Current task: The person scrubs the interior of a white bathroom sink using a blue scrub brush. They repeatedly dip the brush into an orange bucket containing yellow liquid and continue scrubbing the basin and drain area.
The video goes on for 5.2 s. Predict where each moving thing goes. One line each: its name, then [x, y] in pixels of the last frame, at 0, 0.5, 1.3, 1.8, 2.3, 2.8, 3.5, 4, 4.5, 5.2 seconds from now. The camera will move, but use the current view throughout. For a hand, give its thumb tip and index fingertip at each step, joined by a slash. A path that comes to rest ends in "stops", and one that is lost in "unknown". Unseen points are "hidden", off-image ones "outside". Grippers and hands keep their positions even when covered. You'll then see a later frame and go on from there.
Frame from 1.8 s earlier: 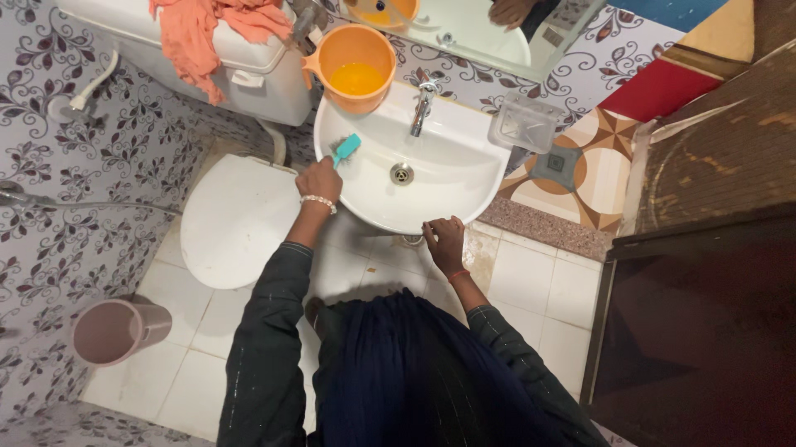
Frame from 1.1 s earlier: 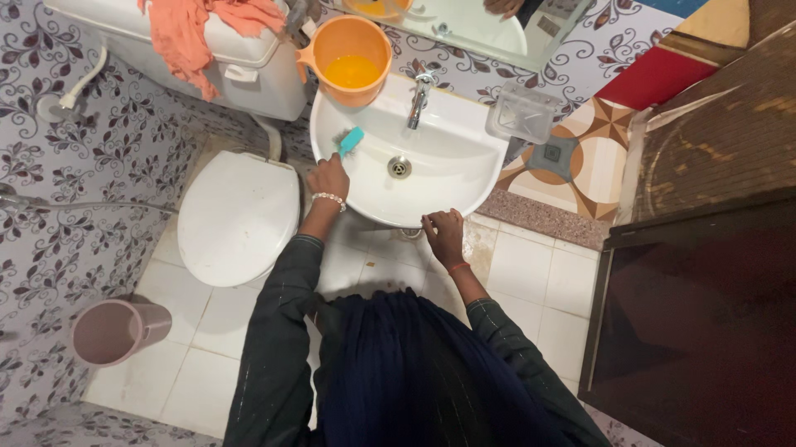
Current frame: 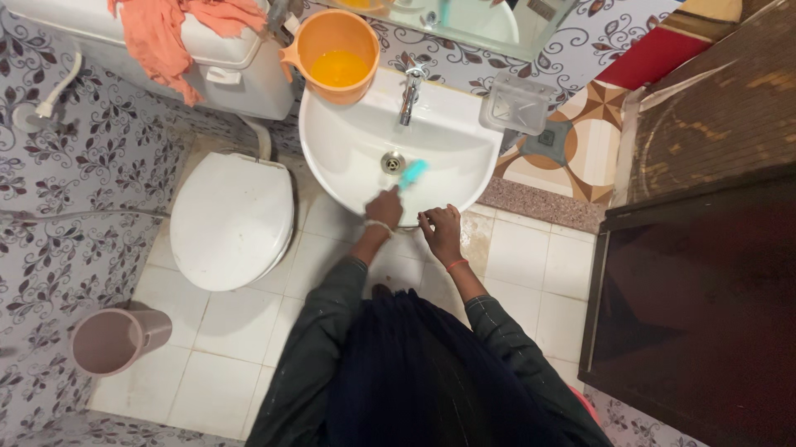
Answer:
turquoise scrub brush: [410, 175] [394, 165] [355, 145] [367, 159] [385, 165] [374, 157] [416, 196] [379, 186] [332, 149] [349, 158]
left hand: [397, 199]/[394, 193] [383, 186]/[379, 180] [350, 172]/[348, 167] [356, 181]/[354, 174] [372, 186]/[372, 182] [364, 179]/[362, 176] [394, 217]/[393, 211] [359, 204]/[357, 198] [324, 181]/[322, 175] [347, 189]/[344, 185]

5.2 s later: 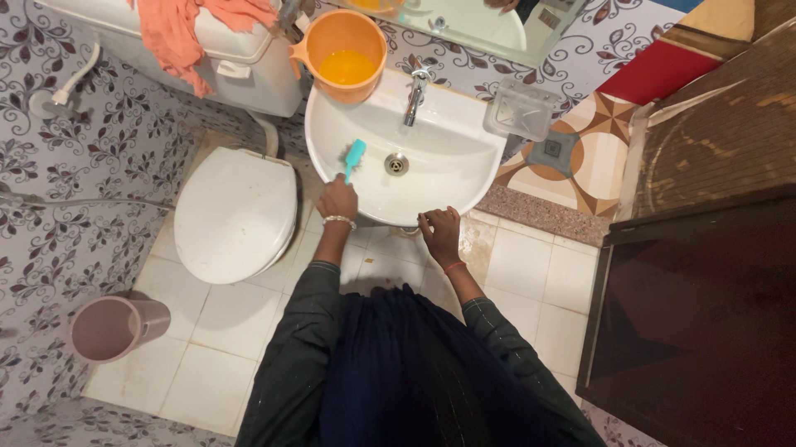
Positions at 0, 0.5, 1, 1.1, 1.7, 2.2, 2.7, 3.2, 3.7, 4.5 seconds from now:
turquoise scrub brush: [354, 156] [378, 164] [397, 166] [378, 156] [377, 161] [423, 195] [396, 186] [343, 148] [387, 184] [353, 163]
left hand: [351, 187]/[348, 183] [370, 185]/[370, 179] [386, 189]/[381, 184] [370, 178]/[365, 173] [369, 182]/[365, 177] [399, 214]/[399, 209] [377, 202]/[377, 197] [338, 180]/[334, 172] [377, 205]/[377, 197] [346, 184]/[345, 180]

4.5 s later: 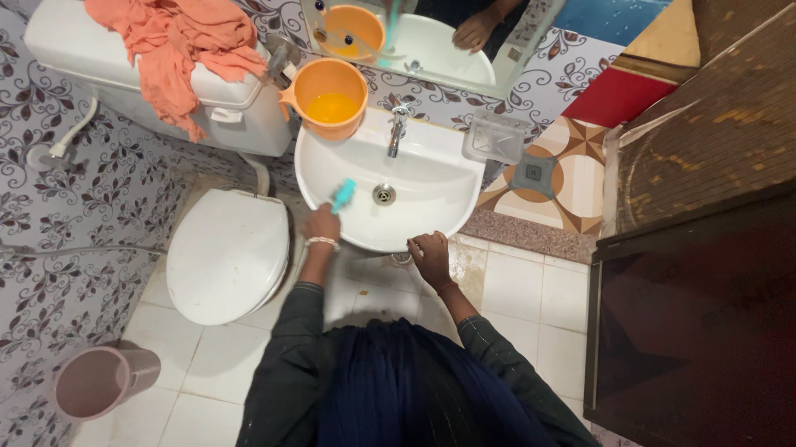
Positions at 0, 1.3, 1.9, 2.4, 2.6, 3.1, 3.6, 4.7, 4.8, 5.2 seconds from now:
turquoise scrub brush: [342, 195] [382, 216] [411, 226] [374, 217] [412, 223] [387, 223] [333, 193] [401, 226] [363, 215] [395, 229]
left hand: [337, 215]/[335, 211] [373, 232]/[369, 226] [391, 247]/[388, 239] [357, 227]/[354, 222] [393, 242]/[387, 236] [368, 235]/[365, 228] [327, 216]/[326, 213] [387, 248]/[383, 238] [356, 236]/[352, 228] [374, 242]/[370, 234]

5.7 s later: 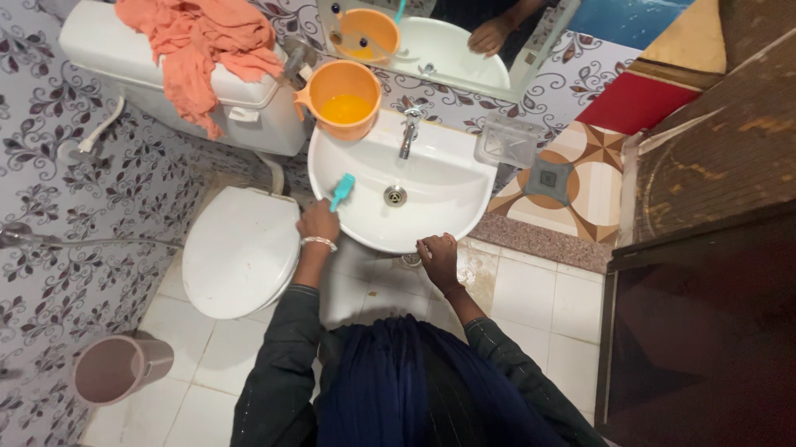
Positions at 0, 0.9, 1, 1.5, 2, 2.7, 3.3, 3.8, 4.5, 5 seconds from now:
turquoise scrub brush: [342, 190] [403, 228] [419, 230] [355, 204] [354, 196] [352, 191] [382, 211] [419, 226] [429, 222] [369, 200]
left hand: [333, 215]/[331, 209] [382, 240]/[376, 232] [400, 248]/[394, 239] [346, 220]/[345, 213] [345, 213]/[346, 209] [346, 213]/[345, 209] [370, 225]/[371, 218] [392, 237]/[390, 229] [405, 239]/[401, 230] [360, 215]/[360, 211]

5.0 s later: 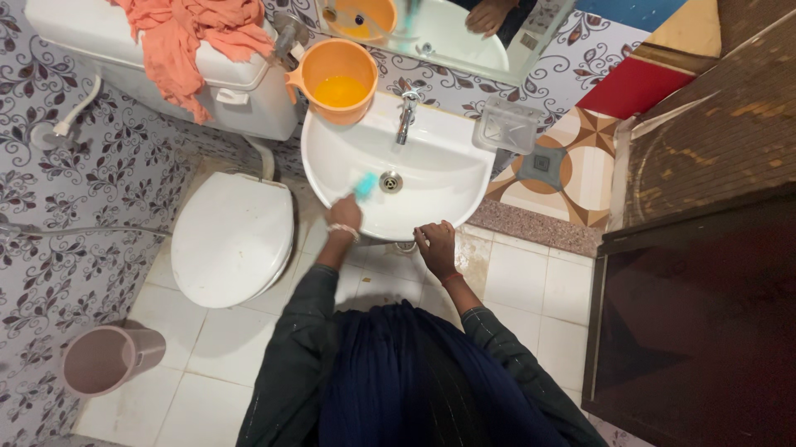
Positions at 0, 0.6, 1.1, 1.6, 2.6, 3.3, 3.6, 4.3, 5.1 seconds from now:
turquoise scrub brush: [363, 187] [352, 175] [356, 176] [418, 210] [337, 167] [337, 166] [421, 211] [420, 209] [392, 202]
left hand: [355, 203]/[354, 199] [345, 202]/[345, 195] [352, 201]/[353, 197] [394, 230]/[395, 223] [329, 197]/[326, 191] [328, 193]/[327, 188] [398, 231]/[396, 224] [395, 228]/[394, 221] [379, 216]/[379, 211]

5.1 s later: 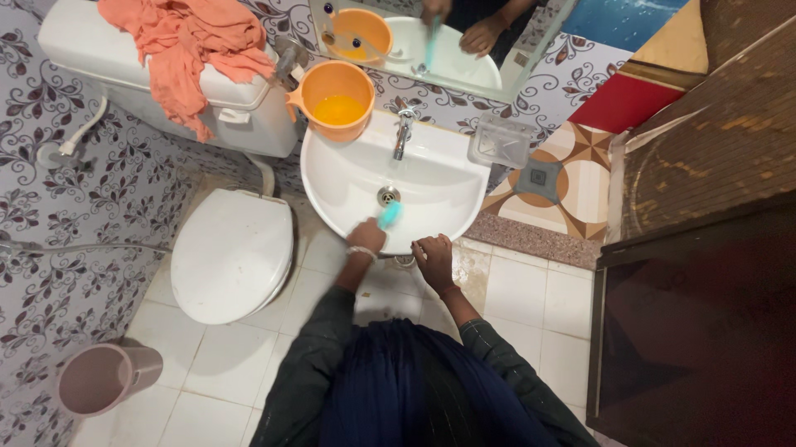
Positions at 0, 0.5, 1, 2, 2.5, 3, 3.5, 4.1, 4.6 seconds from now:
turquoise scrub brush: [389, 216] [420, 225] [347, 194] [391, 216] [416, 222] [360, 196] [348, 183] [357, 192] [413, 218]
left hand: [377, 230]/[377, 225] [397, 238]/[395, 233] [340, 210]/[340, 208] [377, 229]/[376, 225] [396, 239]/[396, 234] [351, 215]/[351, 211] [340, 209]/[338, 205] [353, 214]/[352, 215] [401, 243]/[398, 238]

